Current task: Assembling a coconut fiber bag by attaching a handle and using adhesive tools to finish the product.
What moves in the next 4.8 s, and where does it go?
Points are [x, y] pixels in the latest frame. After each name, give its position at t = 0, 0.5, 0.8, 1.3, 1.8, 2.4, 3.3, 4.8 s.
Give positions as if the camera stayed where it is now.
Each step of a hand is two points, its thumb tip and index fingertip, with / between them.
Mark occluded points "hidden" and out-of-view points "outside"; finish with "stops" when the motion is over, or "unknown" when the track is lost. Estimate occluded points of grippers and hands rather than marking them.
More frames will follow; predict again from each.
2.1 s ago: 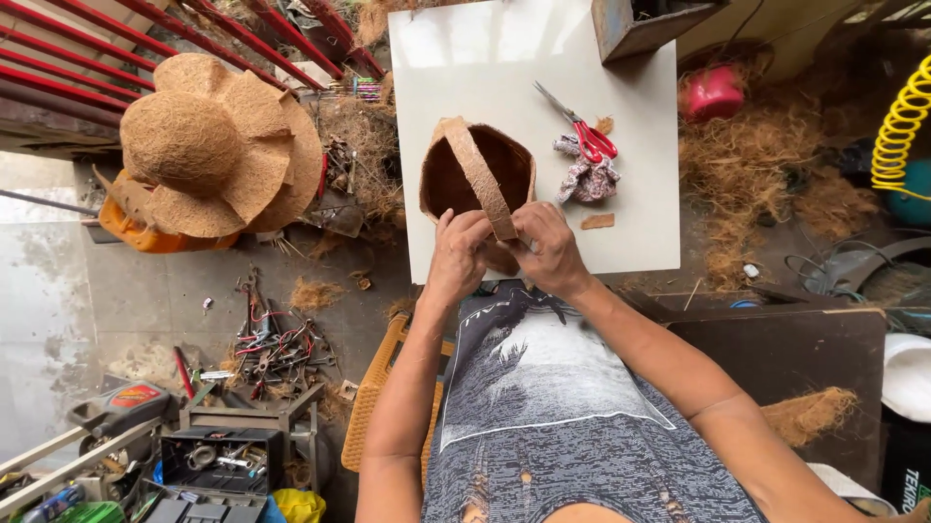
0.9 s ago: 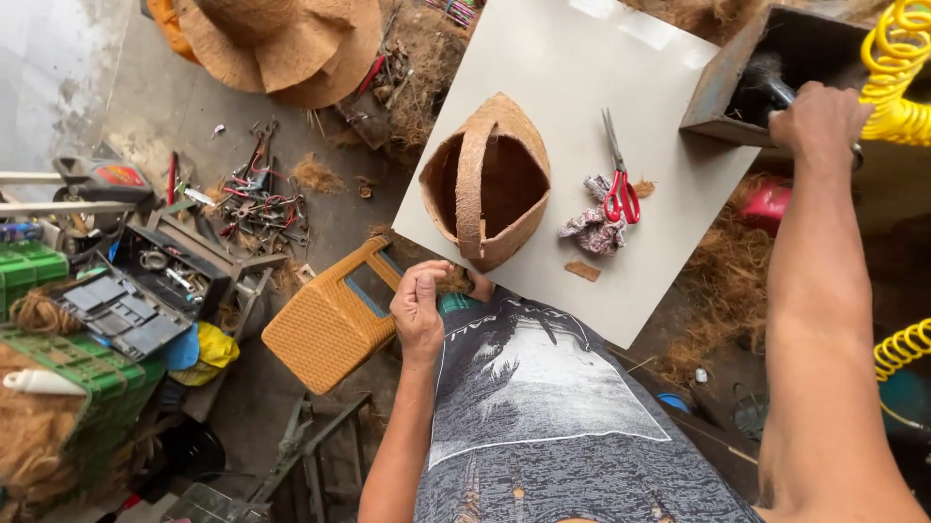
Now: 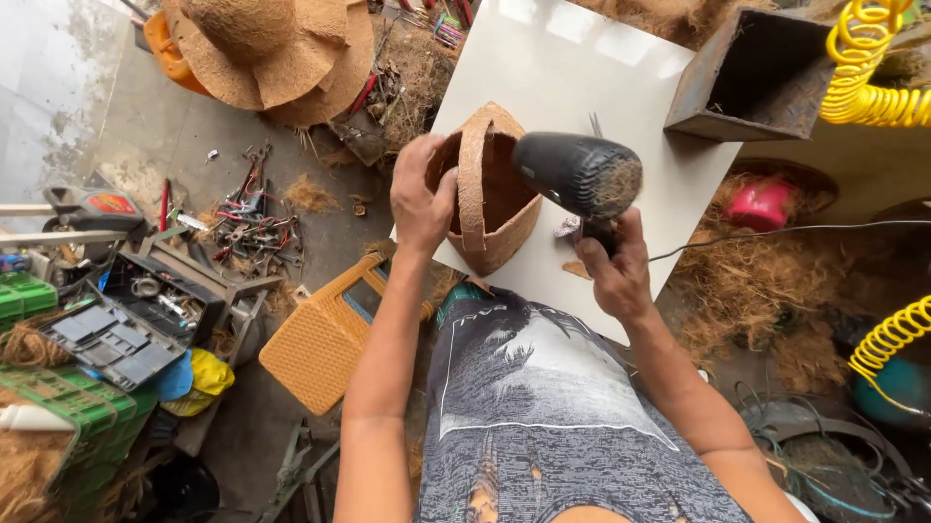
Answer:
coconut fiber bag with handle: [484, 189] [480, 208] [478, 209] [480, 206] [477, 207] [478, 205] [478, 204] [485, 189]
black hair dryer: [582, 177] [545, 199] [530, 202] [549, 196] [533, 192] [528, 192] [545, 185] [539, 184]
left hand: [451, 171]/[440, 140] [467, 145]/[472, 116] [462, 147]/[470, 120] [447, 155]/[465, 125] [448, 150]/[465, 128] [456, 164]/[449, 133] [460, 193]/[468, 169] [462, 229]/[469, 239]
right hand: [588, 242]/[592, 225] [548, 259]/[554, 235] [530, 260]/[539, 235] [543, 258]/[559, 246] [535, 253]/[550, 244] [534, 251]/[538, 226] [544, 244]/[550, 224] [566, 215]/[560, 220]

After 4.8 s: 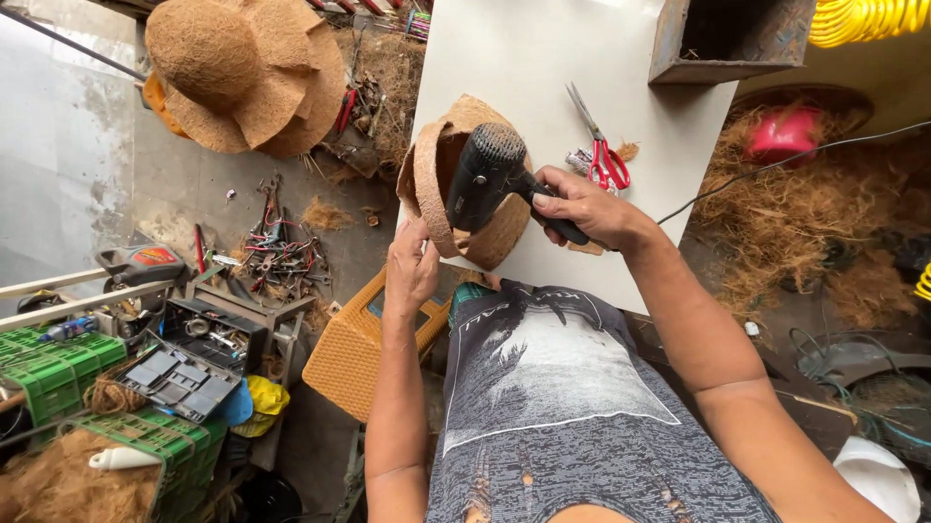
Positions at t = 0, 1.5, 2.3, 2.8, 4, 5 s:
coconut fiber bag with handle: [458, 186] [460, 183] [423, 166] [420, 204] [438, 207] [426, 176]
black hair dryer: [495, 177] [727, 18] [722, 33] stops
left hand: [436, 233]/[445, 241] [449, 267]/[459, 251] [422, 233]/[426, 234] [420, 298]/[428, 301] [433, 288]/[440, 290] [449, 264]/[444, 259]
right hand: [533, 202]/[531, 206] [731, 53]/[754, 33] [592, 133]/[600, 107] [433, 275]/[424, 264] [447, 293]/[455, 293] [443, 254]/[445, 251]

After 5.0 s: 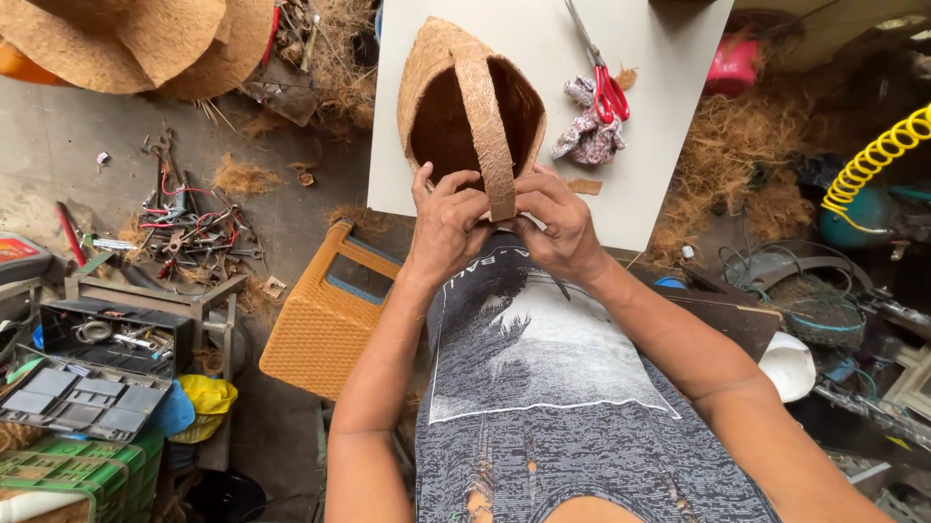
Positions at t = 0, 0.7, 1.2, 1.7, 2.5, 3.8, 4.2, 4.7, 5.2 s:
coconut fiber bag with handle: [470, 119] [480, 125] [495, 141] [444, 160] [459, 159] [455, 171] [393, 170] [336, 183] [362, 130]
left hand: [489, 226]/[488, 221] [500, 212]/[498, 213] [463, 181]/[442, 133] [420, 100]/[465, 60] [453, 80]/[455, 60] [413, 110]/[429, 62] [363, 208]/[280, 91] [378, 187]/[221, 103] [379, 177]/[307, 156]
right hand: [503, 216]/[507, 213] [501, 204]/[506, 196] [548, 128]/[544, 129] [429, 144]/[434, 131] [491, 131]/[490, 129] [460, 143]/[446, 170] [419, 182]/[432, 174] [237, 127]/[220, 64] [314, 200]/[335, 202]

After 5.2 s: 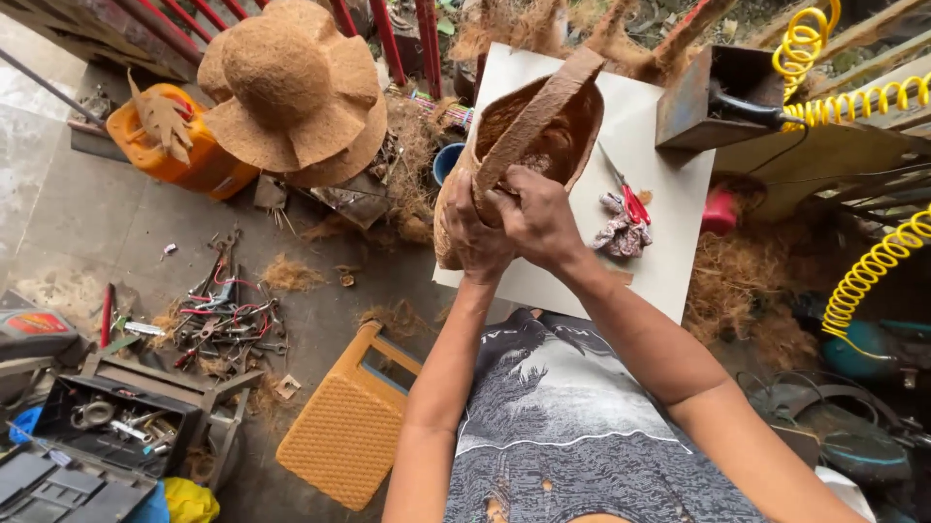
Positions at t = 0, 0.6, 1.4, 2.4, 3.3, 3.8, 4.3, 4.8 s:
coconut fiber bag with handle: [524, 153] [527, 187] [541, 188] [547, 193] [535, 206] [539, 199] [545, 190] [552, 183]
left hand: [509, 202]/[472, 175] [549, 235]/[546, 217] [553, 241]/[549, 229] [534, 249]/[539, 248] [518, 164]/[535, 124] [525, 147]/[536, 120] [538, 133]/[545, 117] [557, 144]/[545, 109]
right hand: [486, 193]/[497, 199] [557, 228]/[557, 226] [560, 232]/[566, 225] [569, 242]/[565, 225] [540, 161]/[525, 154] [517, 136]/[519, 149] [514, 136]/[510, 135] [510, 147]/[505, 137]

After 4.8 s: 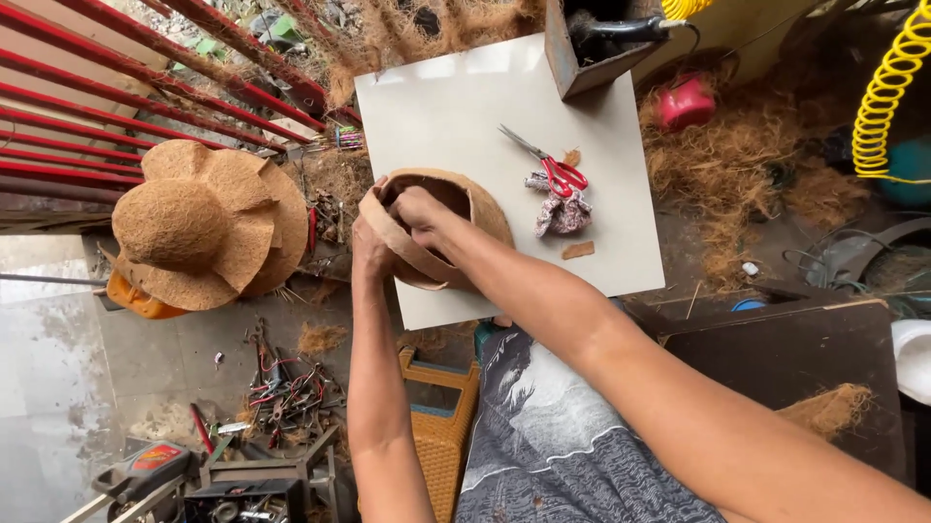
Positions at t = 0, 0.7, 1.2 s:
coconut fiber bag with handle: [436, 230] [438, 241] [378, 299]
left hand: [410, 205]/[386, 173] [396, 208]/[382, 184] [315, 242]/[338, 204]
right hand: [384, 210]/[382, 196] [394, 187]/[393, 212] [363, 251]/[375, 262]

